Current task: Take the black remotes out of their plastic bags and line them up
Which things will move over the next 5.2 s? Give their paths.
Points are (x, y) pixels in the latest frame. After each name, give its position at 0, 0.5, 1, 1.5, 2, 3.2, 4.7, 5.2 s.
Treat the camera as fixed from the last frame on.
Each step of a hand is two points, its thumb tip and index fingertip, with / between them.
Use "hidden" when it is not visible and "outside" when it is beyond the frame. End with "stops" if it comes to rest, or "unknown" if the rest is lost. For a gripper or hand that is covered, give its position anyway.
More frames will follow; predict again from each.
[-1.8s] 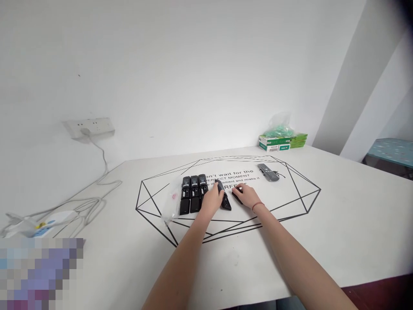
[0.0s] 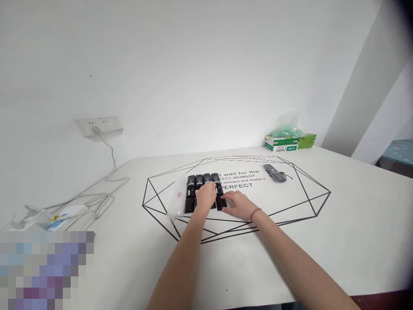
black remote control: (274, 173) (274, 173) (274, 173) (246, 181) (224, 176) (224, 195) (235, 181) (236, 180)
clear plastic bag: (274, 173) (274, 173) (274, 173) (246, 181) (222, 171) hidden (177, 198) (177, 198)
left hand: (214, 185)/(216, 187) (214, 187)/(216, 189) (217, 187)/(218, 189) (227, 183)/(228, 189) (222, 173)/(222, 168) unknown
right hand: (224, 210)/(220, 199) (244, 185)/(245, 181) (274, 181)/(279, 178) (245, 186)/(243, 187) (227, 200)/(225, 199) (228, 209)/(229, 207) (234, 190)/(238, 188) (238, 185)/(236, 192)

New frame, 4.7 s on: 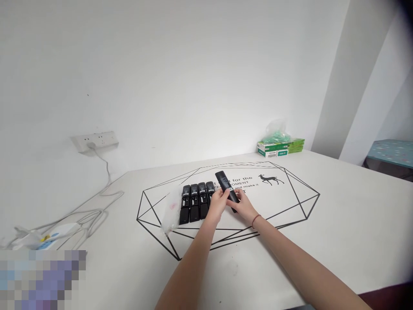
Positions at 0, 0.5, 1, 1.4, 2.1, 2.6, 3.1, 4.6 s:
black remote control: (227, 189) (228, 188) (225, 190) (233, 205) (221, 194) (219, 190) stops
black battery cover: (234, 199) (232, 203) (240, 202) (245, 205) (241, 207) (236, 208) (225, 207) (225, 207)
left hand: (229, 188)/(231, 191) (231, 189)/(231, 194) (227, 190)/(227, 191) (235, 203)/(232, 202) (231, 204)/(229, 206) (225, 199)/(224, 199) (263, 237)/(267, 231) (236, 232)/(241, 235)
right hand: (226, 198)/(231, 196) (230, 193)/(229, 200) (237, 192)/(240, 200) (243, 195)/(247, 201) (242, 202)/(240, 203) (244, 217)/(231, 208) (229, 213)/(225, 203) (240, 209)/(235, 211)

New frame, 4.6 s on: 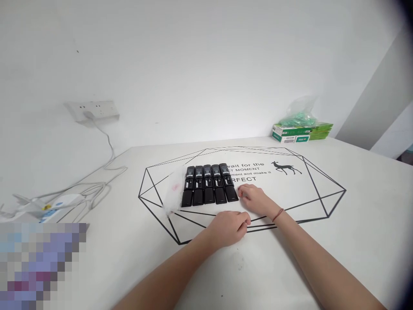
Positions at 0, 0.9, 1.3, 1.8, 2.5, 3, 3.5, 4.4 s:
black remote control: (226, 176) (226, 176) (224, 177) (227, 177) (213, 168) (223, 170) (212, 181) (201, 195)
black battery cover: (231, 194) (230, 192) (227, 185) (230, 184) hidden hidden hidden hidden
clear plastic bag: (174, 191) (174, 191) (174, 191) (174, 191) (174, 191) (175, 183) (170, 184) (182, 175)
left hand: (242, 223)/(247, 226) (233, 209)/(237, 210) (215, 190)/(217, 189) (217, 192)/(220, 191) (217, 180)/(213, 172) (179, 175)/(177, 172) (163, 173)/(163, 173) (170, 168)/(172, 169)
right hand: (247, 198)/(241, 200) (233, 203)/(230, 192) (228, 191)/(224, 184) (229, 184)/(231, 184) (218, 187)/(219, 182) (224, 190)/(221, 187) (214, 190)/(215, 197) (204, 202)/(207, 211)

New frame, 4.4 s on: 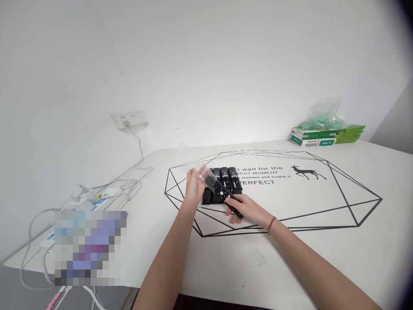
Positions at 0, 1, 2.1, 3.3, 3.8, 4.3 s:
black remote control: (221, 193) (221, 176) (228, 166) (231, 171) (260, 170) (277, 176)
clear plastic bag: (204, 175) (220, 176) (228, 169) (230, 171) (260, 170) (277, 176)
left hand: (195, 167)/(196, 168) (220, 173)/(225, 173) (238, 185)/(235, 170) (232, 178)/(237, 178) (233, 180)/(231, 174) (234, 182)/(236, 180)
right hand: (226, 199)/(228, 207) (232, 195)/(229, 178) (240, 188)/(236, 172) (240, 191)/(240, 169) (269, 177)/(265, 171) (277, 184)/(282, 179)

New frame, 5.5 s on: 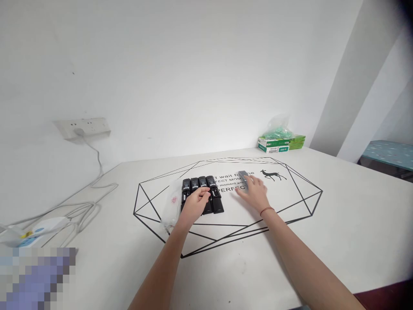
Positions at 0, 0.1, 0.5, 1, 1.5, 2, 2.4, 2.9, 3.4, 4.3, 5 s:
black remote control: (213, 187) (213, 187) (216, 192) (218, 192) (217, 192) (215, 190) (210, 183) (217, 185) (210, 194) (201, 207) (197, 191)
clear plastic bag: hidden hidden hidden hidden hidden hidden (173, 204) (173, 204) (172, 197) (181, 188) (197, 191)
left hand: (208, 192)/(210, 191) (208, 194)/(210, 191) (208, 198)/(211, 195) (211, 201)/(213, 199) (212, 207)/(217, 203) (214, 199)/(212, 192) (213, 194)/(211, 187) (206, 191)/(206, 191) (169, 192)/(165, 192) (180, 182)/(179, 183) (197, 185)/(204, 185)
right hand: (237, 190)/(243, 179) (224, 203)/(225, 187) (220, 223)/(219, 202) (221, 206)/(221, 195) (220, 198)/(223, 201) (220, 196)/(221, 191) (217, 198)/(216, 194) (219, 201)/(217, 198) (213, 202)/(214, 206) (205, 214)/(207, 221) (211, 210)/(210, 190)

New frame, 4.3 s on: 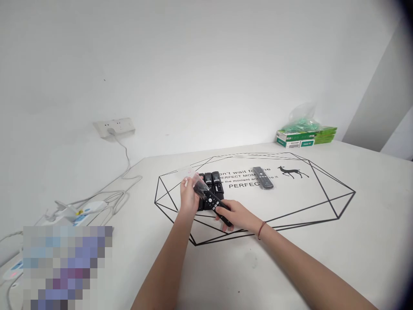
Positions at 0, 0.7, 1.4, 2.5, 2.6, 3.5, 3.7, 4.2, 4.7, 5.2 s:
black remote control: (212, 201) (209, 185) (222, 176) (224, 177) (227, 179) (252, 178) stops
black remote control: (217, 182) (217, 182) (217, 182) (217, 182) (217, 182) (217, 182) (217, 182) (219, 192) (219, 193) (220, 189)
black battery cover: (220, 201) (220, 201) (220, 201) (220, 201) (220, 201) (220, 201) (218, 201) (222, 211) (222, 203) (223, 198)
clear plastic bag: (194, 182) (209, 185) (223, 181) (224, 177) (227, 179) (252, 178) stops
left hand: (193, 176)/(192, 177) (209, 179)/(216, 179) (231, 192)/(232, 182) (227, 187)/(227, 181) (226, 186)/(220, 180) (212, 184)/(213, 180) (207, 185)/(210, 181) (210, 187)/(214, 183) (212, 190)/(216, 188) (217, 196)/(221, 193)
right hand: (216, 208)/(219, 215) (222, 204)/(221, 185) (230, 200)/(224, 181) (233, 190)/(229, 179) (238, 186)/(233, 181) (232, 196)/(234, 184) (217, 210)/(217, 192) (226, 218)/(221, 210) (226, 210)/(221, 201) (224, 199)/(227, 202)

